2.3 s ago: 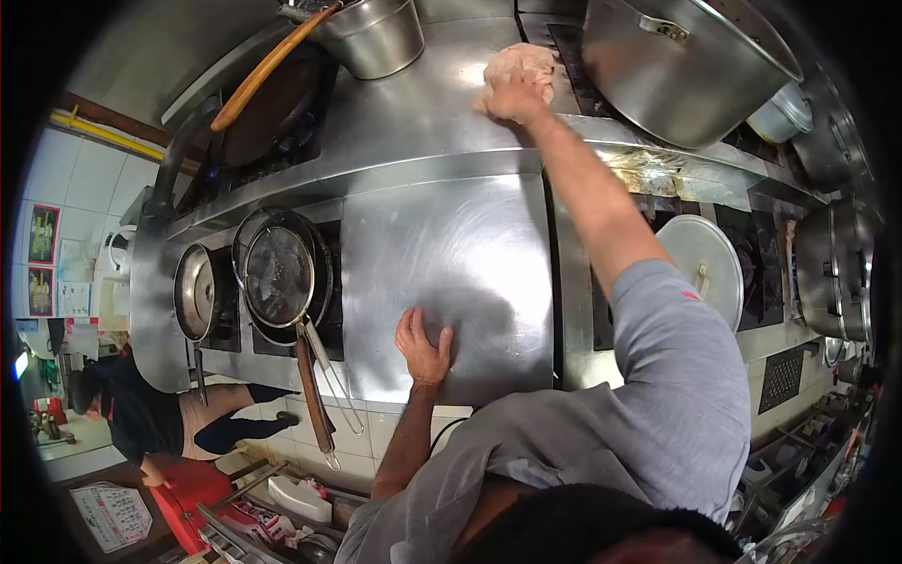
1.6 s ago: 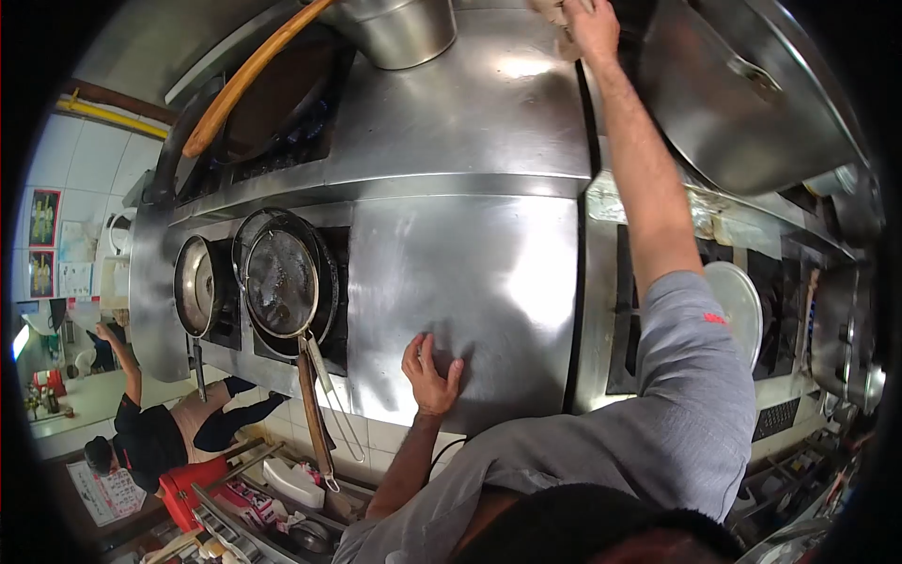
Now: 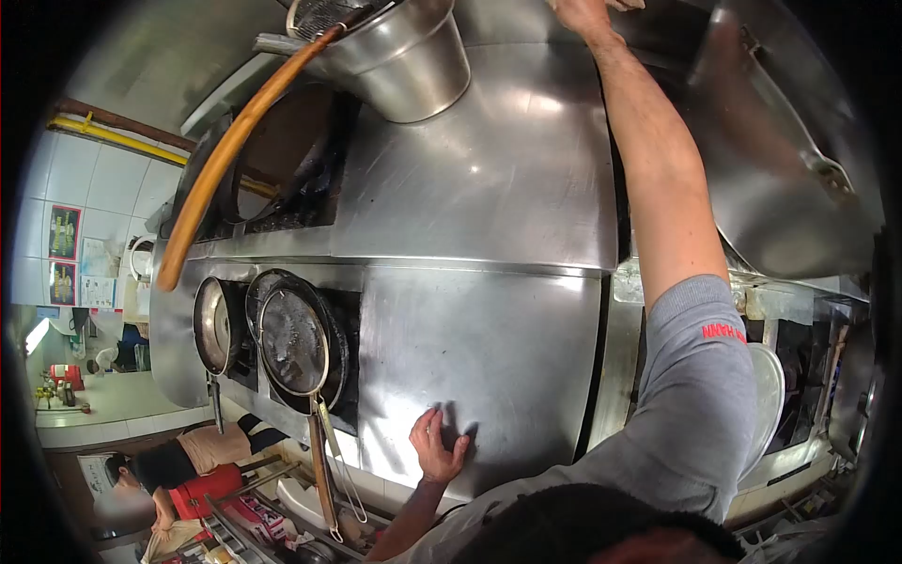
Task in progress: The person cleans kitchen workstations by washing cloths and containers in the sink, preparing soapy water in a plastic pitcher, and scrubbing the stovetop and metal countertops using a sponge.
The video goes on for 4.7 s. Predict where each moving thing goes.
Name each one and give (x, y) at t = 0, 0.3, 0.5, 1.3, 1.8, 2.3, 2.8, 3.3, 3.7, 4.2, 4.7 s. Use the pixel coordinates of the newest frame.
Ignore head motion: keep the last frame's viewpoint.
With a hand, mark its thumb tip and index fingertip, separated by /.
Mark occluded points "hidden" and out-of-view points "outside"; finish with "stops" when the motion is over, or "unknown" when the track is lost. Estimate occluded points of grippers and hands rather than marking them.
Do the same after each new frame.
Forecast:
beige cleaning cloth: (620, 4) (648, 39) (661, 58) (512, 55) (467, 300) (631, 125) (423, 331) (481, 366) (438, 484) (314, 510) (231, 473)

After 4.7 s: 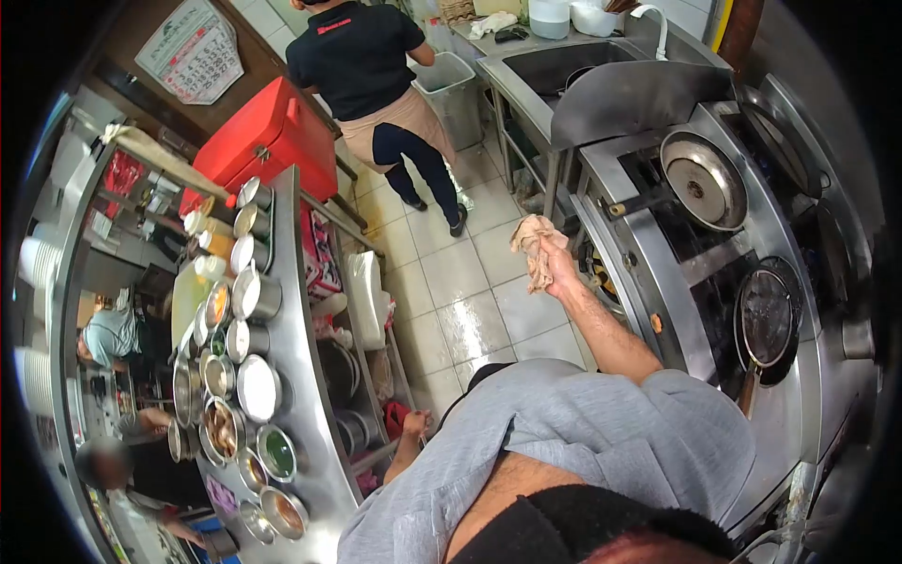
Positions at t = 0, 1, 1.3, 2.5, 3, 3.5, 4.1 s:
beige cleaning cloth: (537, 248) (535, 38) (517, 35) (545, 5) outside (602, 67) (615, 46)
left hand: (432, 410)/(430, 416) (415, 140)/(415, 145) (458, 72)/(459, 75) (490, 36)/(496, 37) outside (604, 49)/(611, 52) (626, 43)/(631, 42)
right hand: (539, 236)/(532, 238) (534, 33)/(540, 30) (528, 28)/(525, 29) (545, 5)/(546, 8) outside (625, 69)/(632, 74) (661, 61)/(672, 70)

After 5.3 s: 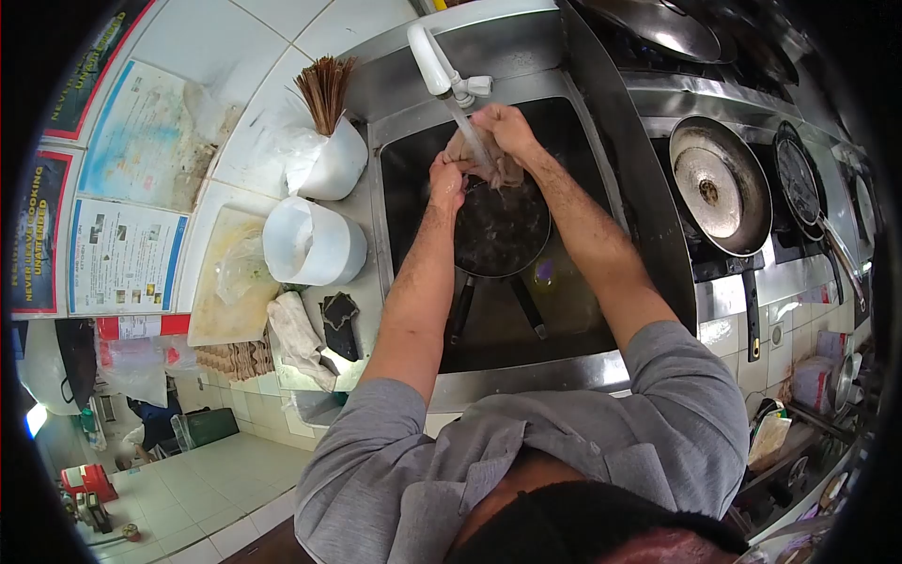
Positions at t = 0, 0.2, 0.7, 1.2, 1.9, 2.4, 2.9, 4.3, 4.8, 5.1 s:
beige cleaning cloth: (482, 157) (490, 141) (476, 161) (498, 161) (486, 171) (487, 164) (487, 176) (459, 244) (363, 338) (366, 365)
left hand: (473, 157)/(465, 149) (468, 144)/(463, 134) (442, 141)/(465, 142) (499, 148)/(488, 148) (495, 154)/(494, 147) (478, 144)/(476, 149) (473, 136)/(474, 141) (462, 227)/(455, 228) (355, 311)/(350, 317) (346, 349)/(347, 353)
right hand: (480, 110)/(480, 117) (501, 92)/(500, 94) (481, 131)/(468, 135) (506, 134)/(485, 141) (475, 185)/(471, 180) (481, 177)/(495, 149) (486, 145)/(474, 147) (447, 263)/(450, 260) (538, 270)/(541, 254) (554, 242)/(555, 238)

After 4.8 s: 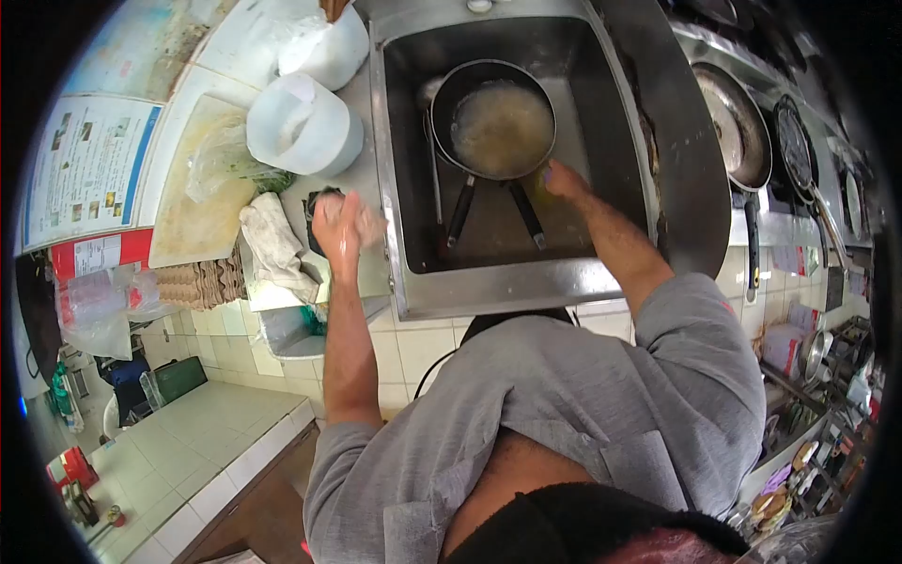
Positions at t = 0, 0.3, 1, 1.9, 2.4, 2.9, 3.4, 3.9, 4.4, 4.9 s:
beige cleaning cloth: (361, 226) (360, 262) (363, 261) (362, 256) (363, 254) (361, 256) (358, 257) (355, 256) (354, 258) (348, 261)
yellow soap bottle with purple pump: (543, 186) (563, 171) outside stops
left hand: (354, 193)/(346, 202) (338, 243)/(338, 249) stops
right hand: (545, 174)/(548, 159) (566, 145)/(566, 142) outside (519, 163)/(519, 154) (505, 162)/(507, 154) (494, 159)/(497, 155) (492, 164)/(495, 161) (495, 168)/(498, 167) (510, 178)/(513, 180) (426, 202)/(435, 197)

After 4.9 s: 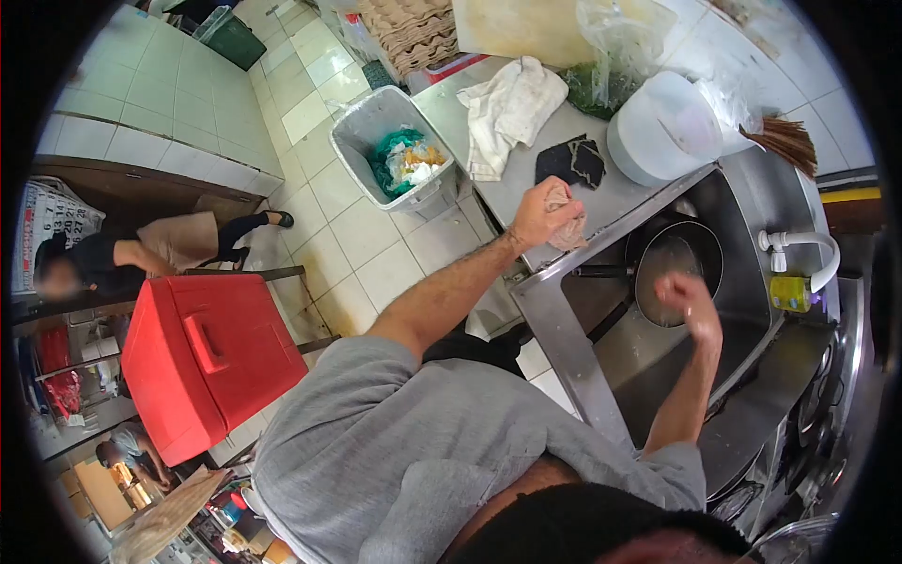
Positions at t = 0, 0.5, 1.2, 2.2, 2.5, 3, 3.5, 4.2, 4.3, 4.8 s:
beige cleaning cloth: (565, 221) (564, 229) (526, 214) (522, 206) (521, 205) (536, 204) (546, 196) (735, 269) (742, 276) (726, 264)
white faucet handle: (778, 261) (778, 261) (778, 261) (778, 261) (778, 261) (778, 261) (784, 270) (794, 284) stops
left hand: (578, 207)/(567, 199) (572, 201)/(571, 193) (580, 196)/(574, 188) (579, 187)/(572, 183) (576, 186)/(571, 182) (583, 185)/(577, 183) (597, 184)/(593, 189) (784, 291)/(778, 281) (785, 292)/(780, 285) (764, 276)/(759, 274)
right hand: (655, 291)/(659, 297) (479, 111)/(476, 95) (620, 301)/(625, 295) (629, 293)/(633, 290) (627, 296)/(632, 292) (616, 336)/(617, 332) (782, 263)/(774, 267) (763, 292)/(746, 273) (767, 304)/(762, 280) (763, 286)/(756, 282)

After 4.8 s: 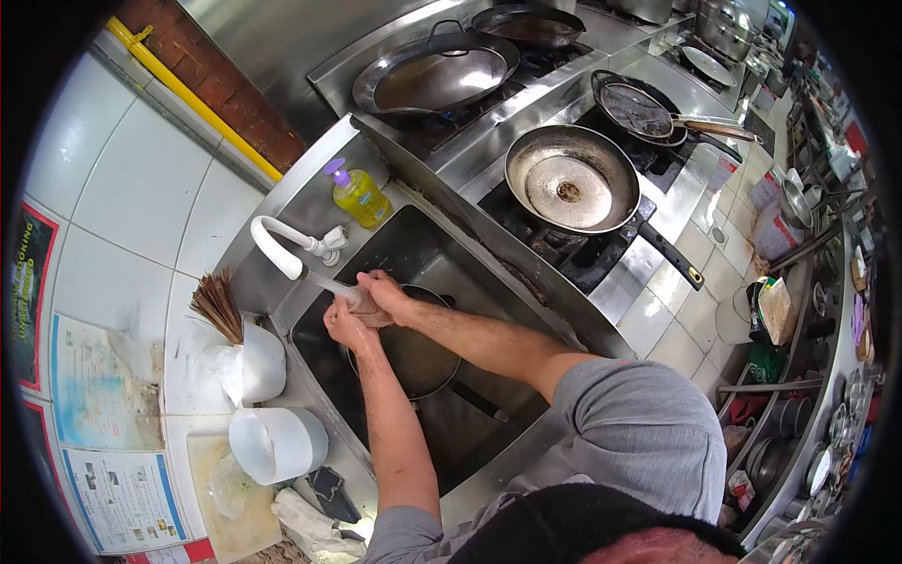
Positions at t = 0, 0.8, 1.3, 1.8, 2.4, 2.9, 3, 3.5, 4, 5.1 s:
beige cleaning cloth: (366, 306) (391, 355) (433, 372) (447, 404) (360, 491) (360, 491) (360, 491) (360, 491) (360, 491) hidden
translucent plastic pitcher: (278, 444) (278, 444) (278, 444) (278, 444) (278, 444) (279, 444) (278, 447) (282, 457) (352, 504) (797, 296)
left hand: (343, 291)/(347, 291) (363, 335)/(368, 333) (406, 361)/(403, 349) (423, 398)/(426, 398) (308, 491)/(278, 488) (284, 473)/(270, 463) (280, 476)/(268, 471) (278, 479)/(262, 480) outside (818, 330)/(817, 323)
right hand: (354, 284)/(358, 284) (321, 233)/(328, 231) (419, 395)/(407, 385) (436, 446)/(437, 414) (485, 457)/(480, 432) (411, 515)/(400, 499) (405, 521)/(393, 507) (426, 500)/(422, 482) (439, 504)/(421, 492) (807, 322)/(789, 314)

